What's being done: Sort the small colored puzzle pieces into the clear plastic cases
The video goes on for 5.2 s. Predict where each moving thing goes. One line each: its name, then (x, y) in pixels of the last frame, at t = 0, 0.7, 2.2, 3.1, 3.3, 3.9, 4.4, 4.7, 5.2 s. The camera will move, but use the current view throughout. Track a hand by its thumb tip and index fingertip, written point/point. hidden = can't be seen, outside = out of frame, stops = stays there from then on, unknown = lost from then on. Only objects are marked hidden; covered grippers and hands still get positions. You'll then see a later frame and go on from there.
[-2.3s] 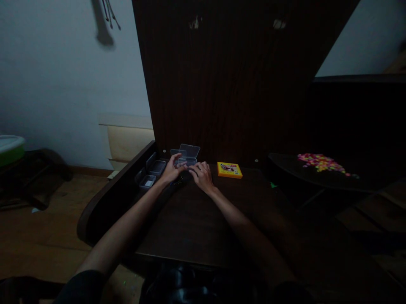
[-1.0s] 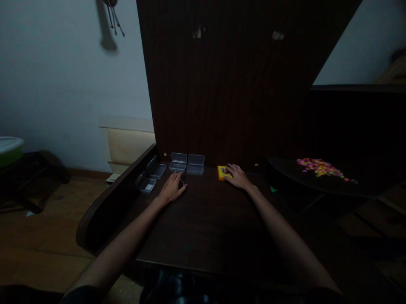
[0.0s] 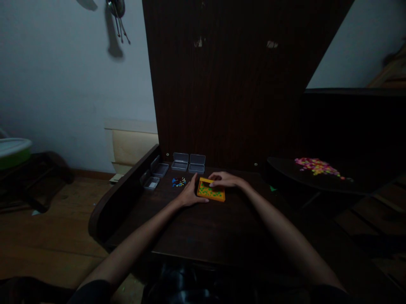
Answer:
yellow plastic hinged case: (211, 190) (203, 172) (188, 167) (226, 156) (227, 164) (220, 169) (219, 167) stops
left hand: (207, 202)/(198, 173) (193, 193)/(193, 167) (186, 183)/(176, 167) (191, 187)/(189, 174) (190, 187)/(193, 181) (188, 186)/(190, 182) (188, 186)/(188, 179) (188, 185)/(188, 180) (187, 188)/(187, 175)
right hand: (210, 186)/(207, 181) (211, 160)/(207, 160) (186, 173)/(185, 180) (227, 159)/(227, 165) (231, 162)/(231, 167) (221, 165)/(223, 170) (220, 166)/(225, 169) (220, 165)/(226, 169) (218, 179)/(218, 179)

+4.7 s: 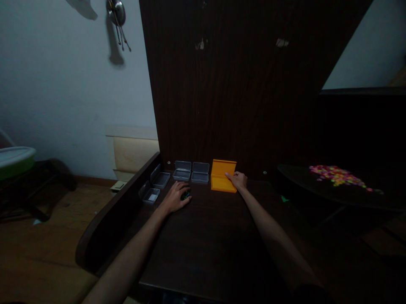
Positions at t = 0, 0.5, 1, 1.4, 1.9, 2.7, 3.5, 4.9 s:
left hand: (191, 197)/(191, 190) (190, 200)/(190, 185) (171, 179)/(170, 172) (207, 206)/(209, 199) (214, 225)/(216, 208) (211, 223)/(212, 205) unknown
right hand: (226, 173)/(232, 177) (223, 190)/(224, 189) (225, 190)/(227, 190) (225, 193)/(225, 188) (223, 189)/(224, 190) (232, 225)/(226, 209) (229, 224)/(224, 206) unknown

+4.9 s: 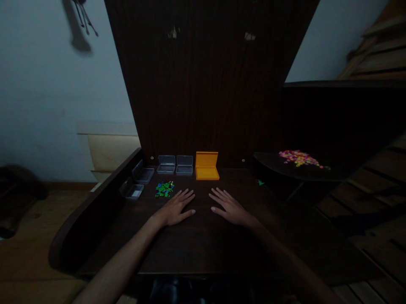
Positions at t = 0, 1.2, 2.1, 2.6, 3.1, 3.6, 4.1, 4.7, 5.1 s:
pile of green and blue puzzle pieces: (164, 189) (164, 189) (164, 189) (164, 189) (164, 189) (169, 188) (170, 188) (182, 194) (194, 204)

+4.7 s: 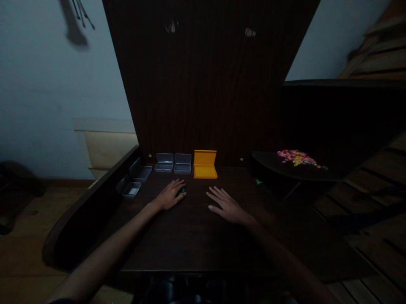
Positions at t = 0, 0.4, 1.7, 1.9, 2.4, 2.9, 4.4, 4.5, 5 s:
pile of green and blue puzzle pieces: (180, 193) (192, 202) (202, 211) (203, 210) (196, 208) stops
left hand: (186, 194)/(186, 185) (197, 205)/(199, 195) (212, 220)/(213, 199) (213, 220)/(215, 198) (192, 198)/(197, 181) (195, 222)/(198, 187) (193, 211)/(196, 190) (191, 206)/(194, 188) (191, 204)/(192, 188)

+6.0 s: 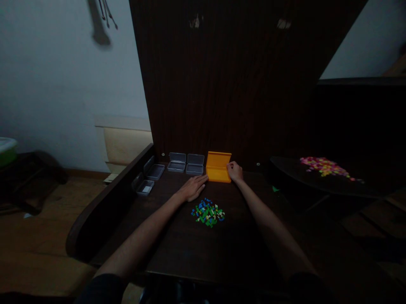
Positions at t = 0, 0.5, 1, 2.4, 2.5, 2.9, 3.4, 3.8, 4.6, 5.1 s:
yellow plastic hinged case: (218, 167) (219, 167) (218, 173) (218, 182) stops
left hand: (205, 186)/(209, 179) (205, 188)/(209, 179) (202, 194)/(209, 188) (200, 200)/(209, 196) (200, 200)/(209, 195) (200, 198)/(208, 194) (199, 192)/(206, 190) (193, 198)/(201, 196) (199, 210)/(200, 208) (200, 210)/(199, 210)
right hand: (228, 165)/(227, 166) (229, 165)/(228, 166) (229, 169)/(228, 171) (226, 176)/(227, 178) (227, 175)/(227, 177) (227, 175)/(227, 177) (230, 172)/(230, 175) (224, 202)/(224, 204) (220, 209)/(221, 211) (219, 208)/(221, 211)

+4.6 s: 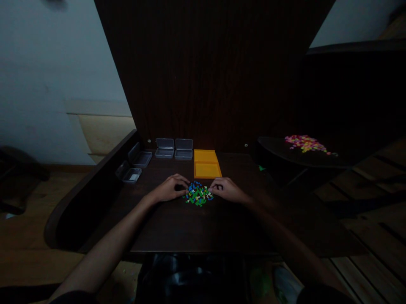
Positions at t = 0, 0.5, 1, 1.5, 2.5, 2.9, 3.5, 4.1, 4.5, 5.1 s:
left hand: (189, 192)/(190, 190) (189, 192)/(188, 192) (188, 189)/(189, 192) (189, 193)/(188, 193) (186, 186)/(188, 189) (186, 183)/(192, 182) (188, 184)/(195, 178) (190, 185)/(197, 180) (189, 183)/(197, 180) (187, 175)/(195, 179)
right hand: (209, 190)/(210, 192) (209, 189)/(210, 192) (211, 191)/(211, 192) (211, 189)/(211, 191) (211, 189)/(210, 188) (212, 190)/(210, 189) (212, 187)/(202, 183) (208, 188)/(197, 183) (211, 188)/(199, 184) (212, 187)/(203, 185)

